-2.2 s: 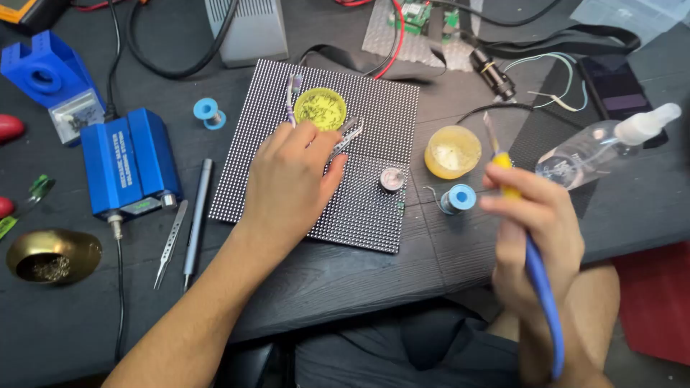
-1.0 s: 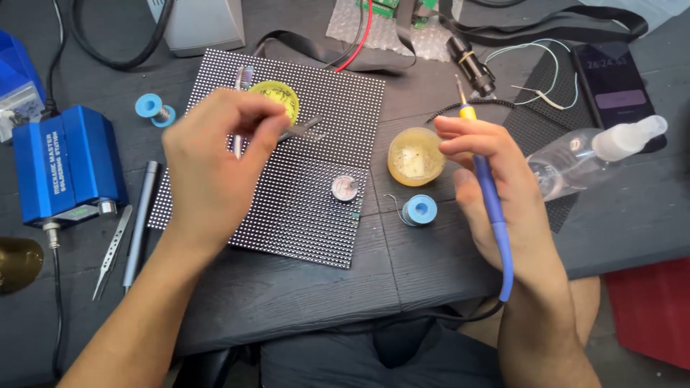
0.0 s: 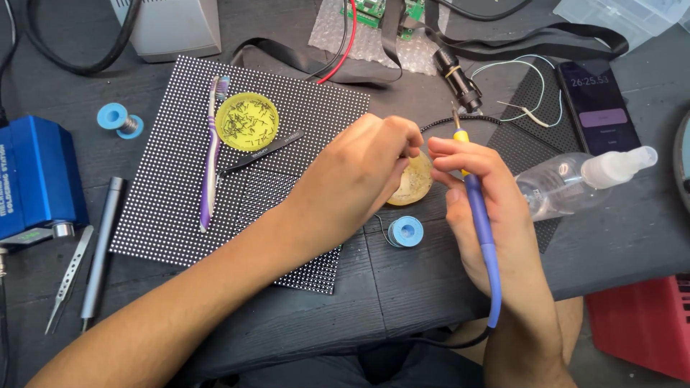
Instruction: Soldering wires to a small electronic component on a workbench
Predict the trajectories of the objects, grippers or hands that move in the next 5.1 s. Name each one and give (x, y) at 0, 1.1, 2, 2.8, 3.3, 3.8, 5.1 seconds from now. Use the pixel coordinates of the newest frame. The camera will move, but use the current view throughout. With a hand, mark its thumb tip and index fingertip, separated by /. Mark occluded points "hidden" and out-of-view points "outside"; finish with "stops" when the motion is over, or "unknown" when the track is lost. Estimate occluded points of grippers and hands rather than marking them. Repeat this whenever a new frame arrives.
blue and yellow soldering iron: (472, 185) (463, 192) (457, 192) (461, 192) (461, 191) (458, 191) (452, 193)
long silver tweezers: hidden (318, 114) (308, 140) stops
black tweezers: (262, 153) hidden hidden (377, 129) (397, 147) (406, 165) (411, 171)
left hand: (401, 159)/(411, 149) (292, 115)/(285, 114) (255, 139)/(278, 129) (382, 139)/(392, 133) (417, 166)/(404, 150) (402, 179)/(402, 172) (412, 182)/(413, 168)
right hand: (451, 188)/(435, 167) (446, 195)/(432, 175) (440, 197)/(429, 177) (439, 195)/(429, 172) (440, 194)/(430, 171) (438, 195)/(428, 172) (432, 198)/(422, 173)

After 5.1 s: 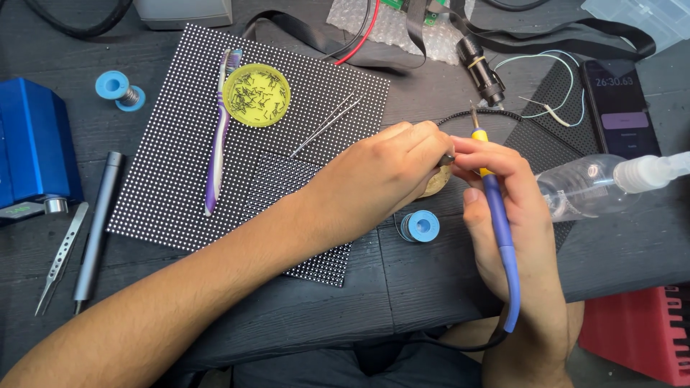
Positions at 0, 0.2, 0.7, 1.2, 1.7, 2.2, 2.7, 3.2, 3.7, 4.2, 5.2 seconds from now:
blue and yellow soldering iron: (491, 185) (490, 185) (514, 181) (493, 309) (419, 342) (406, 326) (395, 316) (386, 310) (407, 322) (393, 285) (313, 270)
black tweezers: (445, 160) (445, 159) (429, 131) (324, 165) (327, 207) (332, 213) (333, 214) (329, 215) (327, 211) (280, 148) (268, 160)
left hand: (443, 172)/(444, 157) (443, 173)/(444, 158) (423, 146)/(428, 142) (323, 193)/(322, 185) (309, 209)/(311, 201) (311, 211)/(309, 200) (312, 213)/(309, 202) (307, 212)/(301, 204) (303, 208)/(300, 196) (279, 167)/(263, 114) (334, 285)/(316, 290)
right hand: (469, 190)/(458, 163) (469, 190)/(457, 163) (491, 191)/(495, 170) (469, 310)/(504, 338) (393, 364)/(408, 356) (384, 355)/(379, 341) (376, 343)/(371, 329) (367, 337)/(365, 325) (387, 356)/(379, 340) (404, 350)/(382, 324) (401, 258)/(433, 216)

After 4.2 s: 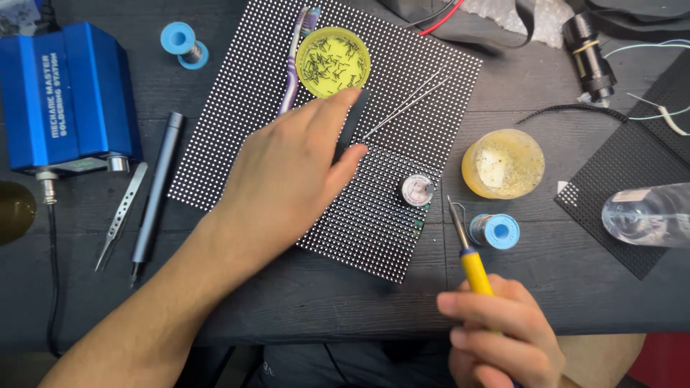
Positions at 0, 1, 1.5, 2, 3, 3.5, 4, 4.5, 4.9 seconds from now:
blue and yellow soldering iron: (486, 302) (415, 280) (391, 209) (395, 188) stops
black tweezers: (349, 127) (333, 138) stops
blue spool of solder wire: (495, 231) (495, 231) (504, 237) (500, 242) (496, 250) stops
left hand: (363, 151)/(354, 90) (440, 302)/(414, 302) (388, 210)/(376, 206) (376, 190)/(369, 183) (385, 180)/(371, 175) stops
right hand: (507, 381)/(466, 340) (504, 275)/(556, 235) (494, 233)/(519, 220) (487, 227)/(506, 203) stops

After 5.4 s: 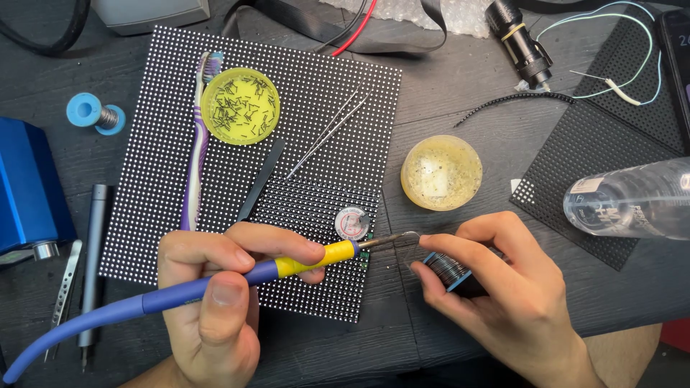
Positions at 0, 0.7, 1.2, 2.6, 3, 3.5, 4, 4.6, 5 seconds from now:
blue and yellow soldering iron: (263, 272) (263, 272) (263, 271) (264, 272) (261, 272) (243, 299) outside outside outside
black tweezers: (262, 181) (262, 181) (262, 181) (262, 181) (262, 181) (262, 181) (262, 181) (262, 181) (352, 200)
blue spool of solder wire: (447, 269) (447, 269) (445, 271) (448, 272) (448, 272) (455, 256) (457, 230) hidden hidden
left hand: (232, 278)/(237, 263) (231, 279)/(236, 264) (232, 278)/(237, 263) (232, 282)/(237, 266) (229, 280)/(234, 265) (206, 310)/(212, 292) outside outside outside
right hand: (418, 268)/(427, 239) (419, 265)/(429, 239) (418, 268)/(428, 239) (420, 268)/(430, 239) (421, 267)/(429, 240) (430, 249)/(435, 227) (441, 248)/(430, 237) (195, 282)/(169, 262) (145, 300)/(110, 255)

